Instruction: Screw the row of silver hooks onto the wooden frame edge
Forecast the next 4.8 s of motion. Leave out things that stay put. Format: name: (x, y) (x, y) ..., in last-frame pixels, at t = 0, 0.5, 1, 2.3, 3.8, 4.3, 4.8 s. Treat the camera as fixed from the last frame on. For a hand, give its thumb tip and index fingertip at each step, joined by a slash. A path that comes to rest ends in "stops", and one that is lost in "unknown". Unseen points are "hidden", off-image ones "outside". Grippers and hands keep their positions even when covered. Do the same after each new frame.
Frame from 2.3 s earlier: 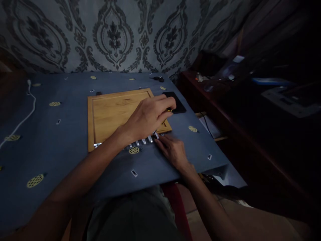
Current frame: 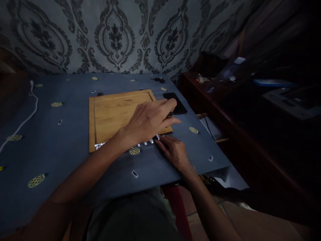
left hand: (177, 117)/(168, 116) (176, 118)/(167, 117) (169, 113)/(170, 112) (167, 112)/(171, 114) (170, 117)/(163, 117) (163, 113)/(165, 113) (164, 113)/(167, 115)

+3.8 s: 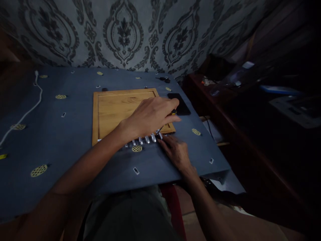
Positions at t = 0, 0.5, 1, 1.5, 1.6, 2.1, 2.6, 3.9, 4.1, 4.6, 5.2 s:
yellow and black screwdriver: (171, 114) (170, 112) (171, 113) (171, 114) (171, 114) (176, 112) (175, 112) (171, 118) (172, 119) (185, 131) (196, 114)
left hand: (176, 117)/(169, 116) (170, 112)/(171, 112) (170, 112)/(174, 114) (172, 114)/(177, 110) (172, 114)/(177, 109) (176, 113)/(182, 111) (176, 112)/(182, 110) (181, 109)/(179, 110) (182, 108)/(180, 108) (196, 126)/(191, 120) (163, 142)/(155, 131)
right hand: (159, 140)/(157, 136) (159, 140)/(156, 136) (160, 140)/(157, 137) (160, 140)/(157, 136) (160, 140)/(156, 136) (159, 139)/(156, 137) (160, 139)/(156, 137) (160, 140)/(156, 136) (161, 139)/(158, 135) (176, 134)/(172, 125) (194, 114)/(187, 106)

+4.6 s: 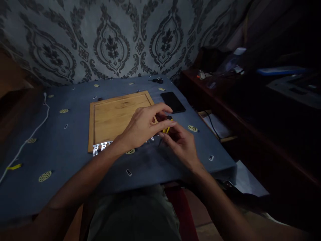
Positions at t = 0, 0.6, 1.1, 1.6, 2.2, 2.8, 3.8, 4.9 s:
yellow and black screwdriver: (166, 129) (176, 111) (179, 114) (177, 118) (173, 118) (164, 119) (162, 119) (155, 119)
left hand: (172, 122)/(169, 117) (155, 142)/(147, 132) (154, 142)/(149, 133) stops
right hand: (159, 132)/(157, 124) (172, 111)/(168, 104) (175, 115)/(170, 108) (174, 117)/(172, 110) (175, 115)/(173, 113) (163, 116)/(165, 115) (161, 117)/(162, 116) (151, 122)/(151, 110)

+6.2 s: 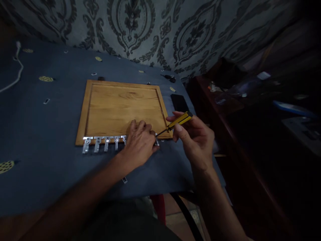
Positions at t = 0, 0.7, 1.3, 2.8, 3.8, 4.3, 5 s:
yellow and black screwdriver: (175, 124) (177, 125) (177, 126) (177, 128) (176, 129) (176, 129) (186, 121)
left hand: (157, 146)/(152, 138) (157, 145)/(151, 138) (157, 145)/(151, 138) (157, 146)/(151, 138) (157, 146)/(151, 138) (157, 146)/(151, 137) (190, 122)/(193, 125)
right hand: (173, 123)/(172, 115) (176, 122)/(177, 115) (181, 122)/(177, 119) (187, 122)/(183, 113) (178, 123)/(177, 123) (178, 123)/(178, 123) (174, 124)/(192, 102)

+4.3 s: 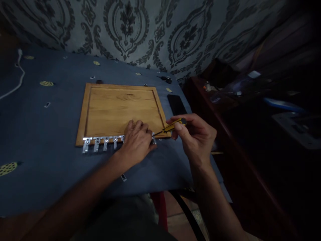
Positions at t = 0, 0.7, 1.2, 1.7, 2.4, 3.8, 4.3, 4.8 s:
yellow and black screwdriver: (171, 127) (179, 119) (171, 112) (172, 114) (172, 115) (173, 114) (171, 116) (176, 117)
left hand: (155, 145)/(149, 137) (182, 120)/(186, 122) (178, 114)/(179, 117) (176, 114)/(182, 114) (181, 117)/(181, 117) (182, 116)/(186, 113) (178, 116)/(186, 113) (185, 114)/(188, 115)
right hand: (171, 121)/(172, 121) (168, 122)/(184, 101) (153, 142)/(157, 143) (153, 142)/(154, 147) stops

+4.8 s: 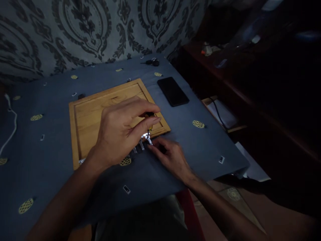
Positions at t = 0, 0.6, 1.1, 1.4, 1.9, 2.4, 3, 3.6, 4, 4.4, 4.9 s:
yellow and black screwdriver: (149, 122) (157, 121) (167, 129) (173, 134) (176, 135) (187, 139) (190, 139) (155, 129) (158, 129) (156, 132) (151, 128)
left hand: (159, 115)/(163, 115) (167, 109)/(174, 108) (211, 94)/(196, 113) (193, 92)/(188, 107) (202, 91)/(189, 109) (220, 91)/(191, 113) (214, 109)/(195, 117) (159, 132)/(159, 121) (174, 134)/(151, 129) (161, 136)/(154, 128) (166, 132)/(141, 126)

